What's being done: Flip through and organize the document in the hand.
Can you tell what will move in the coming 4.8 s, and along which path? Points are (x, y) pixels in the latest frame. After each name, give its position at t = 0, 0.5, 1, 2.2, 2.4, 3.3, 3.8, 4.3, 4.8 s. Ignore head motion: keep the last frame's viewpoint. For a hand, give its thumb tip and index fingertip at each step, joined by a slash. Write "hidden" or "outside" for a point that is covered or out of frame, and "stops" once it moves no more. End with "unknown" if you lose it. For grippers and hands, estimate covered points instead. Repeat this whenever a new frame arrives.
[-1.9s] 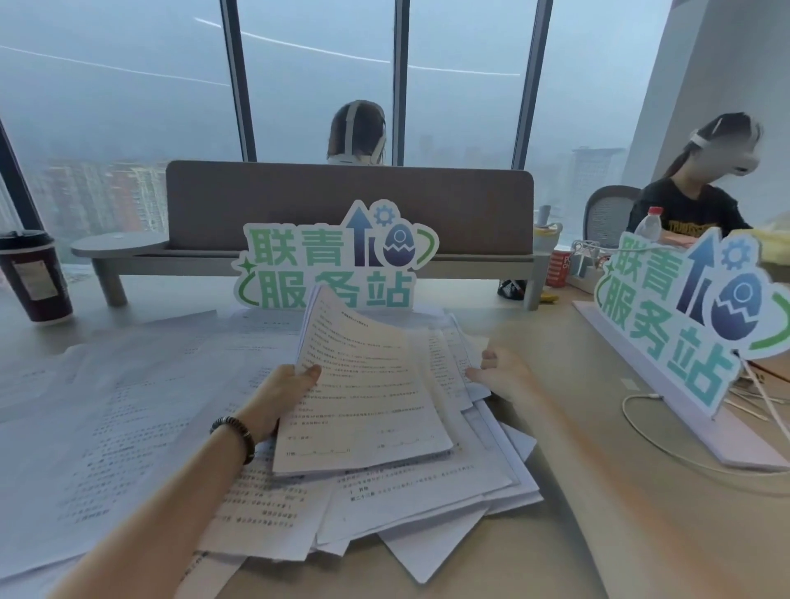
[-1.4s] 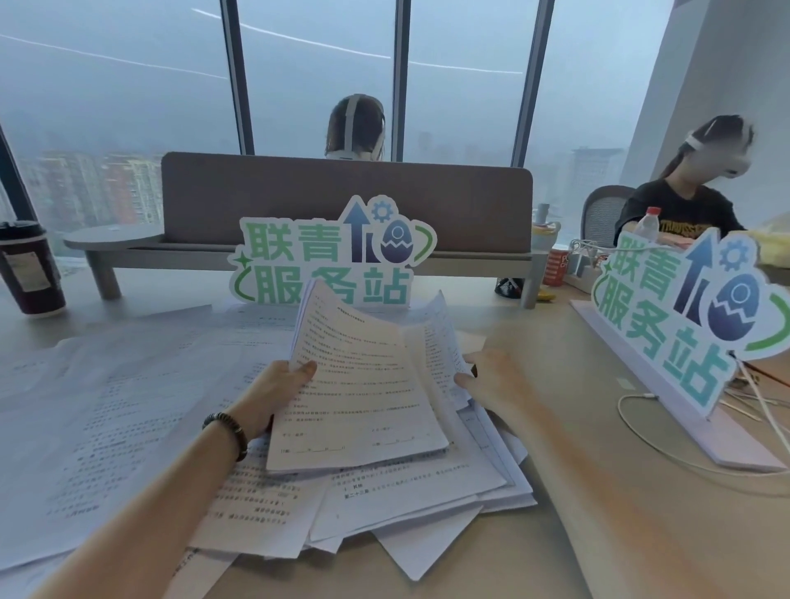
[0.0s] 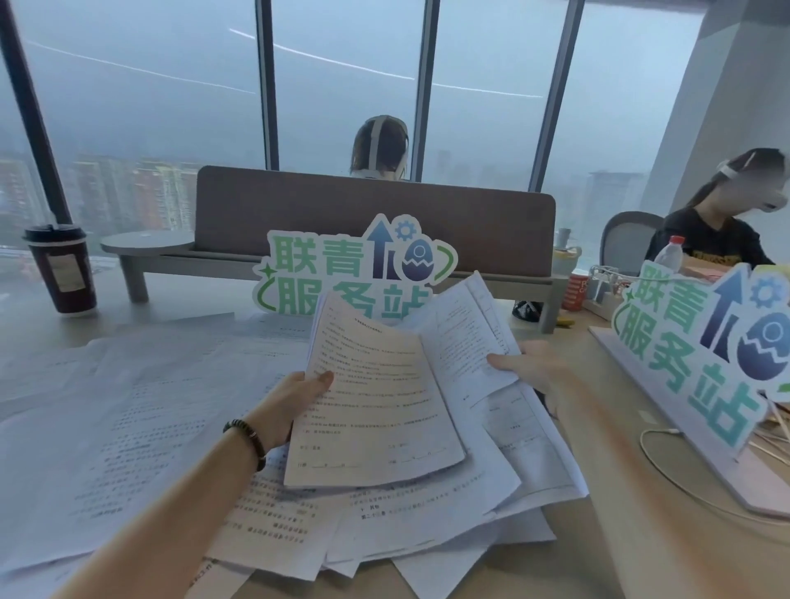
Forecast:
stack of printed documents: (368, 398) (363, 396) (367, 390) (390, 353) (397, 327) (407, 338) (408, 355) (390, 369) (361, 413)
printed sheets with table form: (488, 389) (481, 322) (412, 383) hidden hidden hidden hidden hidden hidden
left hand: (333, 375)/(341, 389) (329, 374)/(335, 384) (343, 358)/(348, 363) (349, 337)/(356, 336) (354, 322)/(363, 317) (370, 334)/(378, 331) (370, 344)/(378, 339) (354, 349)/(359, 355) (329, 392)/(328, 404)
right hand: (487, 361)/(488, 364) (465, 225)/(467, 231) (468, 381)/(459, 370) (466, 330)/(452, 341) (469, 324)/(458, 311) (468, 305)/(467, 298) (457, 336)/(461, 319) (436, 330)/(437, 337) (468, 398)/(493, 411)

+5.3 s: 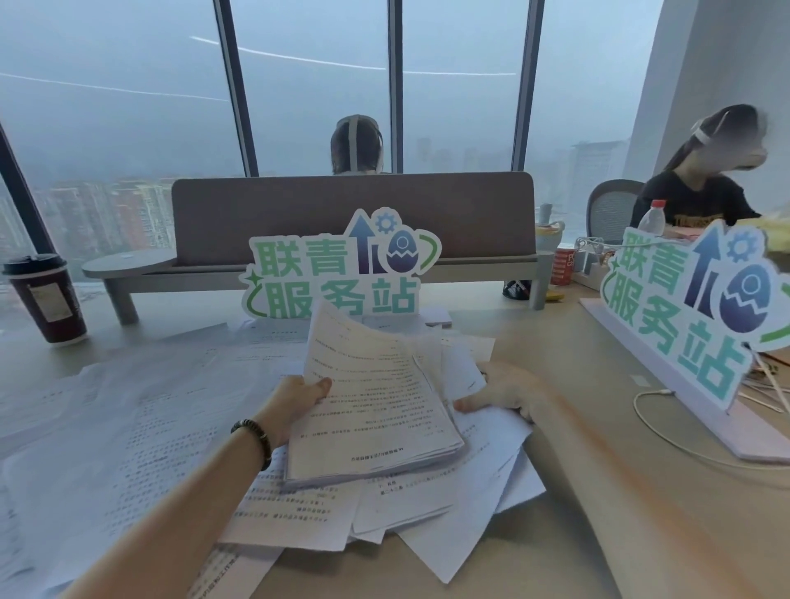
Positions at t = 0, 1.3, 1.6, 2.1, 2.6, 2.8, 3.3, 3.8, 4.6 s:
stack of printed documents: (368, 401) (355, 397) (357, 398) (365, 380) (409, 381) (406, 372) (398, 301) (396, 318) (398, 327)
bunch of printed sheets: (475, 445) (483, 383) (478, 317) (409, 346) hidden hidden hidden hidden hidden
left hand: (332, 383)/(332, 394) (326, 384)/(328, 391) (326, 381)/(328, 391) (326, 347)/(338, 361) (366, 365)/(372, 358) (367, 357)/(373, 352) (355, 312)/(356, 305) (346, 312)/(355, 309) (345, 287)/(358, 285)
right hand: (450, 410)/(454, 388) (478, 342)/(474, 344) (447, 260)/(449, 264) (464, 338)/(459, 331) (441, 375)/(436, 356) (444, 339)/(441, 342) (448, 297)/(451, 280) (464, 264)/(450, 262) (451, 243)/(464, 233)

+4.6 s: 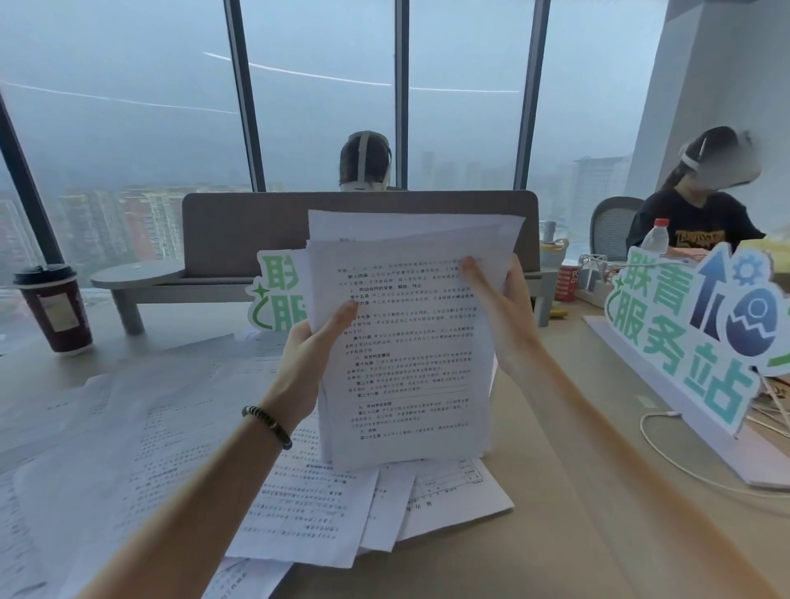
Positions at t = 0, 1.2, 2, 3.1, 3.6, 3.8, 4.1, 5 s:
stack of printed documents: (405, 346) (404, 336) (406, 340) (353, 418) (363, 416) stops
bunch of white printed pages: hidden hidden hidden (439, 386) (440, 378) (445, 376) (448, 379) (451, 341)
left hand: (353, 306)/(366, 303) (368, 341)/(375, 333) (369, 343)/(376, 336) (316, 400)/(315, 417) (325, 400)/(327, 415) stops
right hand: (459, 264)/(471, 253) (458, 290)/(485, 255) (453, 268)/(497, 220) (454, 388)/(475, 383) (431, 405)/(442, 380) (447, 409)/(454, 384) (476, 410)/(472, 396) (460, 333)/(463, 330)

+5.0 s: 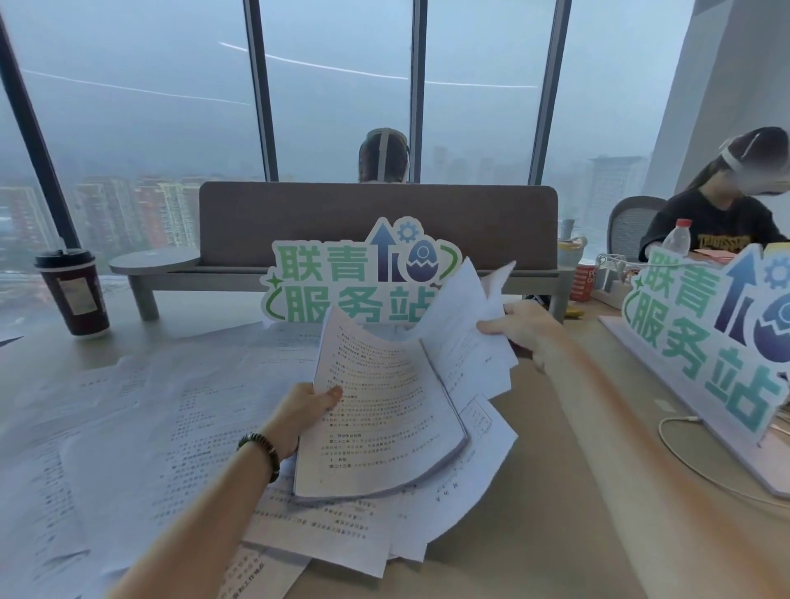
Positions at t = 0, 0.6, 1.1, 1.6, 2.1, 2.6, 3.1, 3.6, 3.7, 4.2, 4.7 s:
stack of printed documents: (374, 410) (372, 402) (382, 393) (393, 393) (398, 315) (400, 330) (399, 331) stops
bunch of white printed pages: (467, 336) (429, 304) (406, 367) hidden hidden hidden hidden hidden hidden hidden hidden
left hand: (342, 390)/(342, 404) (335, 379)/(339, 393) (341, 364)/(350, 374) (359, 379)/(365, 380) (350, 330)/(356, 329) (358, 305)/(357, 299) (362, 292)/(364, 287) (367, 293)/(367, 289) (363, 293)/(368, 290) (358, 295)/(365, 289) (355, 327)/(366, 318)
right hand: (476, 328)/(479, 326) (467, 276)/(465, 270) (463, 361)/(467, 378) (444, 362)/(443, 365) (459, 314)/(453, 303) (456, 282)/(463, 268) (454, 263)/(527, 201) (462, 246)/(475, 207) (465, 246)/(478, 201) (469, 245)/(501, 198) (428, 327)/(427, 321)

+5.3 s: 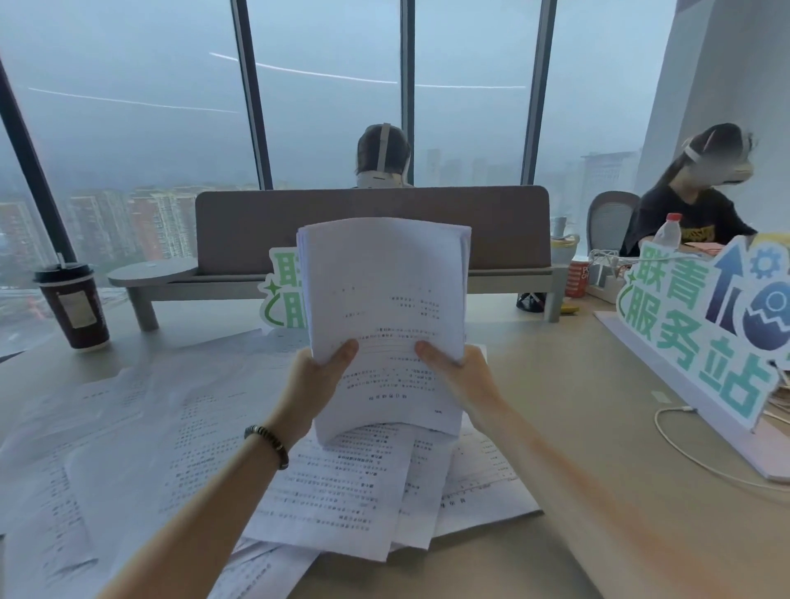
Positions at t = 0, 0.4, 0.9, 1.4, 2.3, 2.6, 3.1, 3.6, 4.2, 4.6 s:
stack of printed documents: (385, 327) (349, 387) (346, 414) (358, 413) (383, 410) (378, 405) (380, 409) (378, 405) (362, 399) (365, 409)
fanned bunch of printed sheets: (467, 479) (467, 479) (467, 479) (495, 439) (521, 440) (512, 415) (503, 400) (480, 302) (451, 321) (451, 310)
left hand: (354, 340)/(359, 343) (316, 377)/(318, 386) (313, 402)/(308, 416) (327, 400)/(322, 413) (351, 397)/(346, 405) (346, 396)/(344, 404) (347, 398)/(345, 408) (344, 395)/(344, 403) (346, 367)/(349, 377) (344, 370)/(350, 384)
right hand: (416, 344)/(415, 346) (438, 347)/(444, 364) (460, 385)/(473, 368) (455, 390)/(464, 394) (478, 396)/(483, 395) (485, 373)/(496, 371) (474, 345)/(485, 348) (468, 231)/(482, 242) (487, 269)/(484, 280) (487, 240)/(479, 254)

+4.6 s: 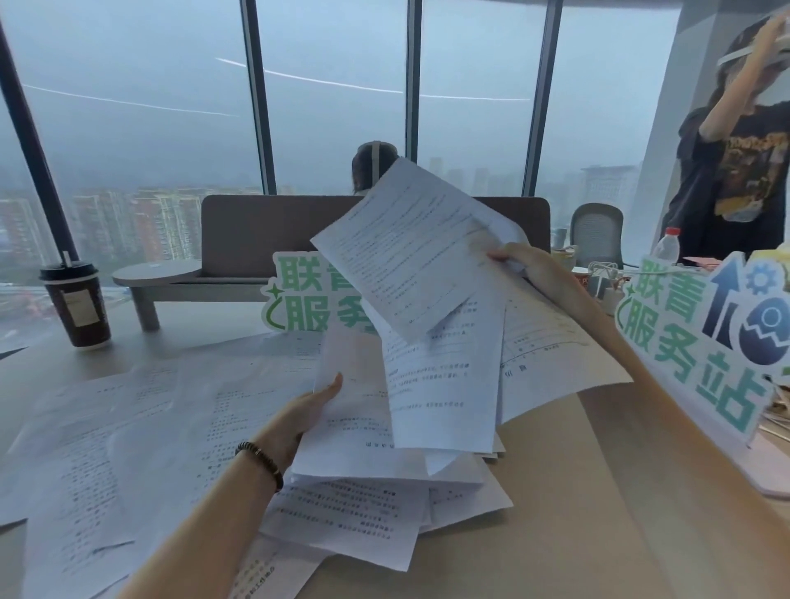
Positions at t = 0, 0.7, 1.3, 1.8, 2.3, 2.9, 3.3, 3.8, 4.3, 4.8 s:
stack of printed documents: (364, 414) (366, 415) (387, 418) (400, 397) (401, 388) (396, 379) (395, 372) (385, 311) (396, 320) (401, 317)
fanned bunch of printed sheets: (457, 315) (457, 379) (443, 389) hidden hidden hidden hidden hidden hidden hidden
left hand: (344, 374)/(350, 389) (356, 376)/(362, 377) (369, 394)/(372, 395) (348, 387)/(353, 392) (361, 382)/(361, 382) (363, 388)/(365, 381) (362, 387)/(366, 378) (357, 341)/(356, 332) (361, 290)/(354, 280) (362, 263)/(360, 263)
right hand: (489, 249)/(481, 263) (490, 356)/(494, 343) (492, 339)/(487, 363) (480, 380)/(487, 375) (470, 375)/(463, 386) (459, 357)/(446, 368) (453, 365)/(463, 341) (442, 328)/(448, 302) (441, 284)/(449, 267) (446, 256)/(467, 230)

